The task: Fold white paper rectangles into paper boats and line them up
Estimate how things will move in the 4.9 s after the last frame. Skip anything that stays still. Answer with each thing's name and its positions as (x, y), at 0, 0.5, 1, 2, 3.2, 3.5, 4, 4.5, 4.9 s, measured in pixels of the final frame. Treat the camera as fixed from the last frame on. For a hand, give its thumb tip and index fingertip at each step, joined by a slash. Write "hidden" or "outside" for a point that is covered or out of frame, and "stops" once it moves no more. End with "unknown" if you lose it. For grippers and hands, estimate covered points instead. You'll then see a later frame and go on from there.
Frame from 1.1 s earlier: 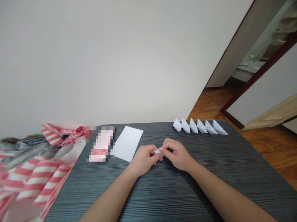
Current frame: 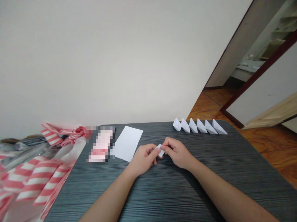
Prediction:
white folded paper boat: (160, 150) (158, 149) (158, 147) (160, 154) (159, 154) (159, 153) (157, 148) (157, 142) (157, 141)
left hand: (160, 149)/(162, 156) (157, 147)/(159, 155) (160, 150)/(160, 152) (158, 148)/(161, 155) (158, 147)/(159, 152) (158, 146)/(159, 151) (153, 142)/(155, 144) (148, 139)/(148, 140) (147, 138)/(147, 140)
right hand: (163, 146)/(165, 152) (161, 148)/(162, 152) (162, 147)/(164, 152) (162, 148)/(163, 152) (161, 148)/(161, 153) (161, 147)/(161, 151) (164, 144)/(164, 149) (167, 140)/(166, 143) (169, 138)/(167, 140)

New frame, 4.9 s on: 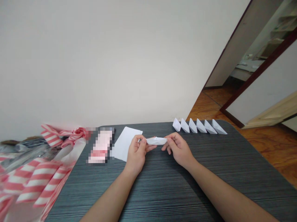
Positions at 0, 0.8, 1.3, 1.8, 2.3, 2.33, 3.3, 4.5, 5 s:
left hand: (147, 138)/(146, 140) (147, 139)/(147, 141) (158, 147)/(156, 144) (157, 146)/(155, 145) (158, 149)/(158, 146) (159, 150)/(159, 147) (158, 149)/(159, 155) (159, 150)/(159, 158) (158, 148)/(159, 155)
right hand: (168, 138)/(166, 140) (166, 142)/(165, 144) (165, 144)/(164, 146) (161, 148)/(161, 147) (163, 145)/(164, 150) (162, 146)/(163, 150) (160, 147)/(161, 152) (161, 147)/(161, 150) (163, 143)/(165, 149)

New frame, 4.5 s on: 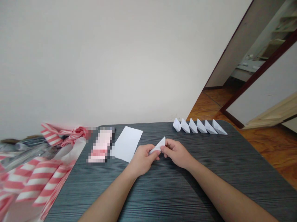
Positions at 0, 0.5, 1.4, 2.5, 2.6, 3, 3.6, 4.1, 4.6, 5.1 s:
left hand: (159, 151)/(160, 158) (159, 148)/(159, 156) (158, 149)/(159, 156) (159, 150)/(162, 153) (159, 150)/(162, 154) (156, 147)/(160, 149) (157, 147)/(160, 148) (156, 148)/(158, 153) (156, 148)/(158, 152) (155, 149)/(158, 150)
right hand: (161, 147)/(162, 150) (164, 143)/(165, 149) (170, 138)/(170, 143) (166, 142)/(166, 146) (166, 143)/(166, 146) (164, 146)/(161, 145) (162, 149)/(161, 148) (164, 147)/(162, 148) stops

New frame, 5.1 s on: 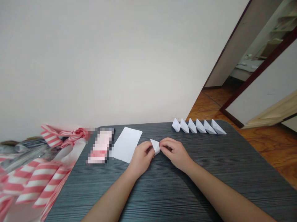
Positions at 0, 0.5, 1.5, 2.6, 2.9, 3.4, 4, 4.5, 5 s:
white folded paper boat: (155, 146) (156, 146) (156, 146) (162, 134) (200, 129) (238, 145) (237, 146) (237, 148) (235, 148)
left hand: (154, 149)/(157, 151) (155, 150)/(158, 150) (154, 147)/(158, 146) (154, 149)/(152, 149) (160, 154)/(159, 159) (160, 154)/(159, 158) (160, 154)/(159, 158) (160, 154)/(159, 158) (157, 154)/(158, 157)
right hand: (163, 147)/(159, 150) (162, 148)/(159, 148) (162, 148)/(159, 150) (171, 140)/(167, 137) (212, 138)/(208, 133) (248, 158)/(245, 154) (245, 158)/(243, 155) (248, 159)/(253, 152) (188, 174)/(185, 167)

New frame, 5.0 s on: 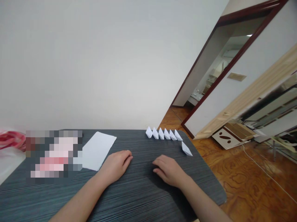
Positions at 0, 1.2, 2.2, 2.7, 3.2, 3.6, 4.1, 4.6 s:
white rectangular paper sheet: (97, 150) (98, 145) (99, 142) (106, 135) (133, 148) (135, 149) (135, 154) (135, 154)
left hand: (132, 156)/(132, 159) (112, 146)/(108, 148) (109, 143)/(105, 147) (107, 137)/(104, 138) (125, 142)/(125, 146) (128, 147)/(128, 143) (126, 145)/(129, 146) (130, 148)/(128, 141)
right hand: (156, 170)/(154, 166) (138, 159)/(134, 151) (138, 159)/(134, 151) (138, 159)/(134, 151) (143, 148)/(141, 147) (145, 147)/(143, 145) (146, 148)/(141, 148) (143, 149)/(141, 143)

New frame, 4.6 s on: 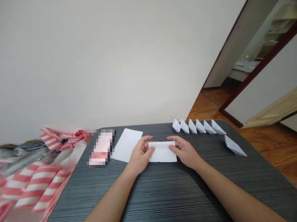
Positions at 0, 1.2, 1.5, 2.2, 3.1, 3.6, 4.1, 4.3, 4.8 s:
white rectangular paper sheet: (162, 152) (165, 148) (165, 148) (168, 155) (172, 167) (173, 170) (171, 167) (170, 164) (169, 158)
left hand: (155, 147)/(153, 138) (157, 147)/(157, 150) (156, 147)/(156, 150) (159, 151)/(159, 154) (162, 160)/(159, 164) (162, 161)/(159, 165) (161, 156)/(160, 161) (161, 155)/(161, 159) (161, 152)/(160, 157)
right hand: (170, 147)/(167, 139) (173, 145)/(171, 138) (173, 144)/(171, 138) (172, 146)/(168, 143) (167, 153)/(166, 158) (166, 151)/(165, 157) (168, 151)/(169, 158) (168, 154)/(169, 158) (170, 146)/(170, 152)

